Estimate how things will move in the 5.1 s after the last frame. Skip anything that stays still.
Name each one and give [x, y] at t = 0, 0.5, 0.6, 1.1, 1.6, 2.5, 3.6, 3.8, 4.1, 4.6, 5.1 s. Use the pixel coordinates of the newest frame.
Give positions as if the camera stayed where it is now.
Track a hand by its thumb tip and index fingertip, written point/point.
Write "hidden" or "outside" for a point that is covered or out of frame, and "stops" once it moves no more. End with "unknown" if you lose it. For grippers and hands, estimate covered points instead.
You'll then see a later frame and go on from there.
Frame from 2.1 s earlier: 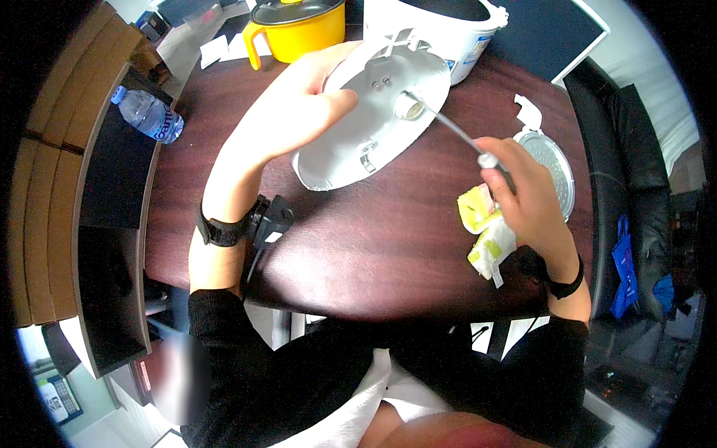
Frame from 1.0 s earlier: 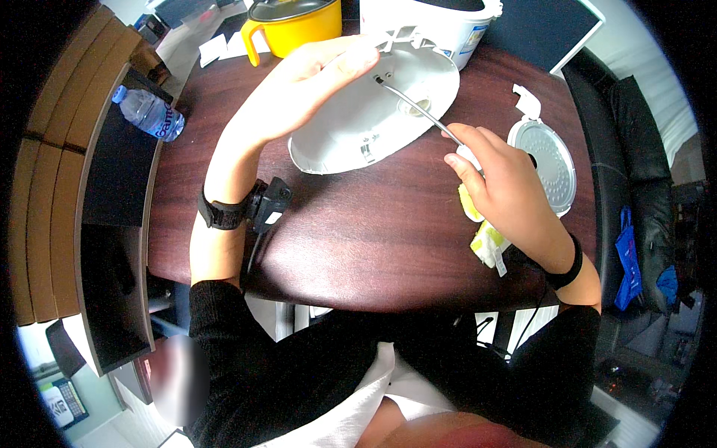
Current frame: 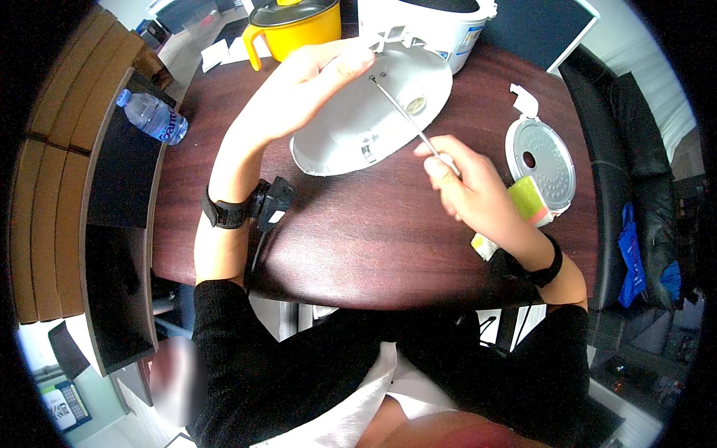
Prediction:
screwdriver with gray and white handle: [430, 147] [435, 142] [422, 152] [452, 136] [420, 159] [432, 147] [440, 144] [431, 156] [426, 151] [455, 146] [436, 142]
left hand: [370, 59]/[374, 65] [378, 61]/[375, 67] [375, 60]/[371, 67] [384, 65]/[376, 70] [384, 66]/[376, 70] [380, 61]/[377, 58] [385, 66]/[380, 56] [386, 63]/[381, 57] [380, 57]/[377, 57] stops
right hand: [428, 162]/[423, 150] [431, 157]/[421, 156] [424, 160]/[402, 167] [455, 150]/[459, 138] [430, 155]/[403, 175] [439, 155]/[413, 155] [450, 149]/[425, 151] [447, 149]/[411, 155] [441, 156]/[412, 157] [459, 171]/[460, 147] [447, 169]/[443, 140]

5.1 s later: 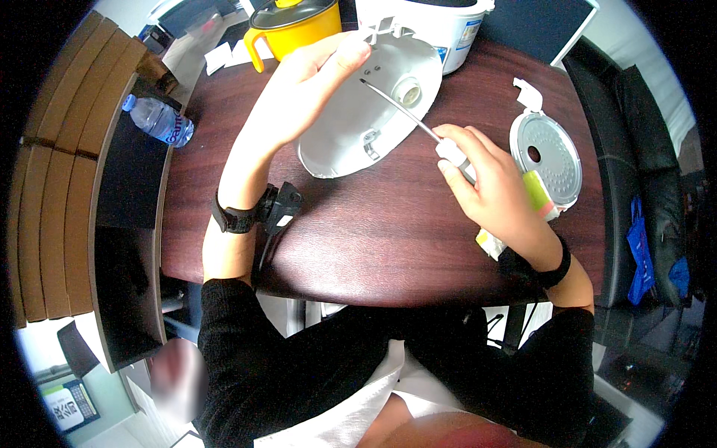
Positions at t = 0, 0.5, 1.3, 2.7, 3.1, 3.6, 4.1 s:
white plastic rice cooker lid: [370, 104] [370, 105] [372, 107] [374, 108] [375, 108] [377, 110] [382, 112]
screwdriver with gray and white handle: [435, 137] [450, 122] [417, 150] [458, 121] [423, 153] [413, 160] [447, 145]
right hand: [447, 163]/[442, 134] [465, 147]/[456, 118] [424, 173]/[413, 150] [467, 139]/[474, 136] [443, 151]/[415, 180] [433, 156]/[405, 191] [449, 157]/[459, 170]

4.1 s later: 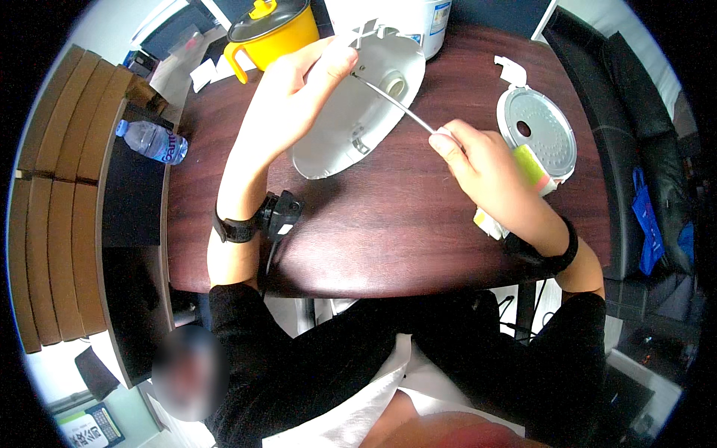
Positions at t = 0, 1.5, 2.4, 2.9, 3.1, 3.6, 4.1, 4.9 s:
white plastic rice cooker lid: [358, 104] [362, 105] [358, 104] [358, 105] [358, 103] [355, 100] [358, 102] [345, 98]
screwdriver with gray and white handle: [429, 129] [437, 116] [431, 120] [398, 152] [402, 148] [428, 110] [425, 120] [424, 117]
left hand: [354, 55]/[351, 59] [352, 61]/[343, 68] [344, 65]/[340, 61] [348, 63]/[341, 63] [344, 59]/[341, 57] [335, 54]/[336, 60] [325, 87]/[338, 51] [315, 74]/[324, 47]
right hand: [432, 140]/[446, 152] [440, 128]/[456, 132] [433, 134]/[457, 137] [410, 145]/[400, 187] [417, 138]/[405, 184] [432, 124]/[455, 126] [430, 131]/[446, 140] [430, 132]/[445, 142]

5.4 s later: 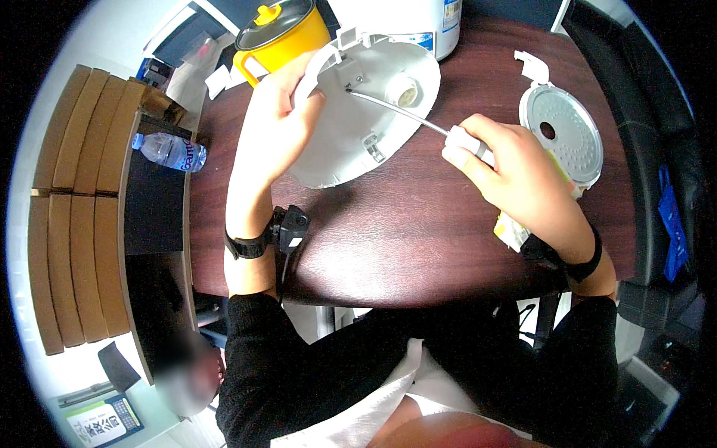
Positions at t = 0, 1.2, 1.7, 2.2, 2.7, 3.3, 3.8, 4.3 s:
screwdriver with gray and white handle: [439, 130] [434, 131] [433, 132] [432, 136] [418, 146] [429, 133] [453, 99] [439, 109]
left hand: [317, 95]/[331, 60] [326, 92]/[333, 56] [323, 87]/[332, 54] [323, 88]/[334, 57] [325, 97]/[339, 60] [325, 97]/[340, 64] [329, 99]/[347, 62] [323, 96]/[341, 65]
right hand: [451, 149]/[467, 147] [442, 153]/[462, 157] [440, 154]/[461, 159] [440, 153]/[462, 161] [424, 166]/[437, 182] [437, 152]/[446, 163] [478, 124]/[483, 95] [459, 131]/[470, 118]

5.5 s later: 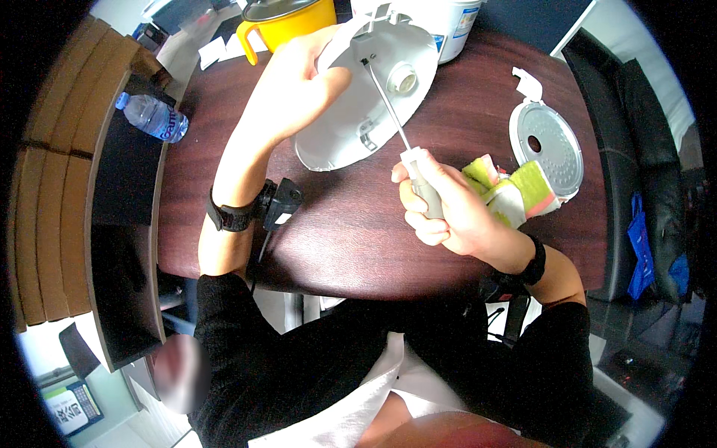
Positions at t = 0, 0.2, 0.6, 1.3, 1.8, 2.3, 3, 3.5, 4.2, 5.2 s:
screwdriver with gray and white handle: [406, 142] [409, 137] [452, 121] [444, 122] [422, 148] [441, 129] [446, 129] [442, 130] [428, 145] [464, 125]
left hand: [339, 70]/[358, 46] [341, 72]/[357, 41] [343, 56]/[352, 42] [359, 39]/[356, 41] [375, 46]/[364, 54] [366, 43]/[359, 51] [376, 52]/[365, 47] [372, 48]/[364, 48] [375, 55]/[366, 52] [377, 52]/[371, 48]
right hand: [422, 153]/[397, 179] [421, 154]/[404, 172] [460, 140]/[469, 143] [454, 143]/[467, 149] [434, 159]/[421, 189] [444, 150]/[453, 154] [455, 148]/[457, 162] [447, 148]/[455, 166] [443, 151]/[429, 188] [471, 147]/[487, 134]

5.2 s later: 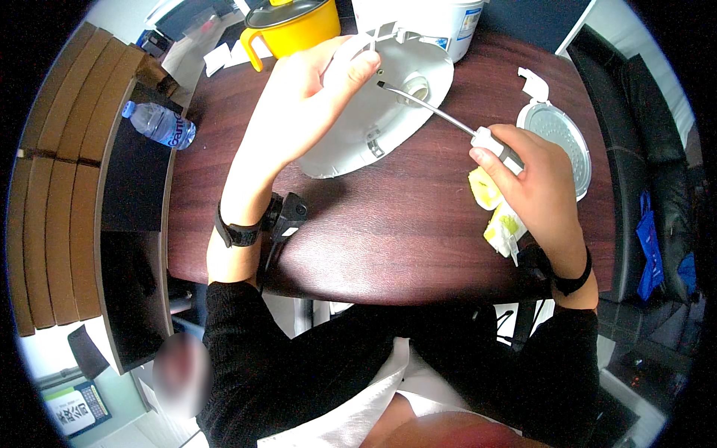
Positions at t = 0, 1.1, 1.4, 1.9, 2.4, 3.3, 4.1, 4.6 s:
screwdriver with gray and white handle: [468, 130] [454, 132] [436, 139] [435, 148] [453, 134] [452, 127] [449, 129] [440, 137]
left hand: [378, 59]/[372, 54] [373, 62]/[362, 61] [367, 55]/[359, 56] [376, 62]/[364, 59] [374, 59]/[363, 59] [361, 61]/[358, 54] [355, 63]/[356, 53] [351, 72]/[357, 52]
right hand: [476, 152]/[492, 138] [460, 147]/[459, 155] [451, 147]/[437, 172] [448, 153]/[441, 186] [460, 148]/[466, 163] [458, 147]/[474, 151] [454, 151]/[466, 154] [445, 151]/[445, 166]

